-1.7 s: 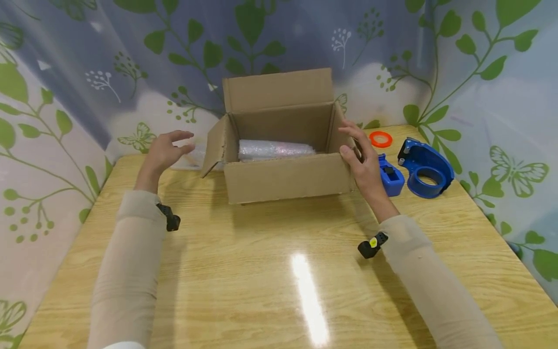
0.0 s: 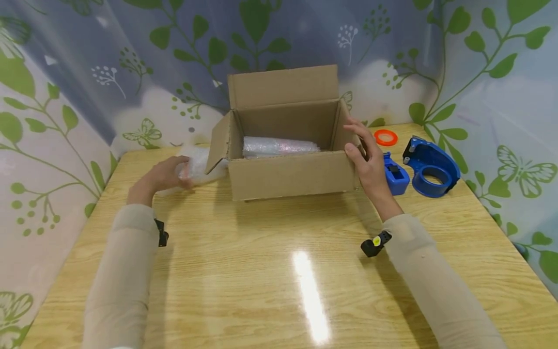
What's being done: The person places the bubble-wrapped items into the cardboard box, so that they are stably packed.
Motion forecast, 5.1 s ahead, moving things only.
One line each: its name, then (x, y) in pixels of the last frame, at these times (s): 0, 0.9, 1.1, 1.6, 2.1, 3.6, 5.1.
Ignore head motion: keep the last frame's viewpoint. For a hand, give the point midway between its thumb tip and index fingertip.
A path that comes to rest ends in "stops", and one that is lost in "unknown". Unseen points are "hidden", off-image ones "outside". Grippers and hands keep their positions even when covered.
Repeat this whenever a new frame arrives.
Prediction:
bubble-wrapped item with orange band: (197, 168) (180, 154) (177, 146) (174, 121) (191, 104) (298, 128) (288, 147)
left hand: (197, 172) (181, 160) (176, 153) (176, 130) (190, 114) (293, 136) (287, 127)

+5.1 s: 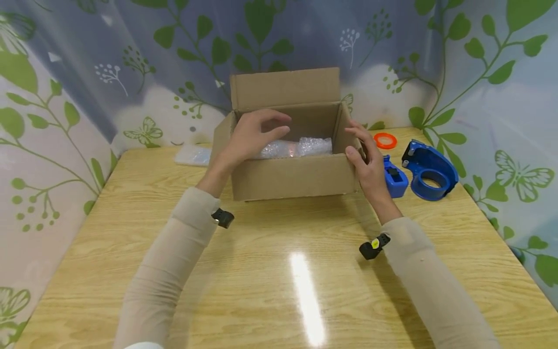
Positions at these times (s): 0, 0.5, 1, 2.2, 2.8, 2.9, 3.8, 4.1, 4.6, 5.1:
flat bluish bubble-wrapped item: (195, 156) (195, 156) (195, 156) (199, 154) (202, 166) (202, 166) (203, 169) (197, 168) (183, 154) (173, 131)
left hand: (289, 129) (247, 103) (215, 114) (212, 159) (207, 170) (205, 170) (210, 171) (203, 169) (185, 161) (175, 141)

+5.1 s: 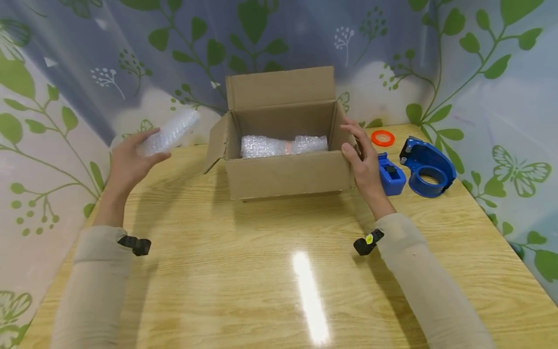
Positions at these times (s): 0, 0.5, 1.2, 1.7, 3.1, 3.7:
flat bluish bubble-wrapped item: (169, 133) (191, 113) (251, 102) (285, 107) (290, 128) (288, 136)
left hand: (171, 143) (189, 126) (243, 114) (275, 118) (283, 132) (283, 136)

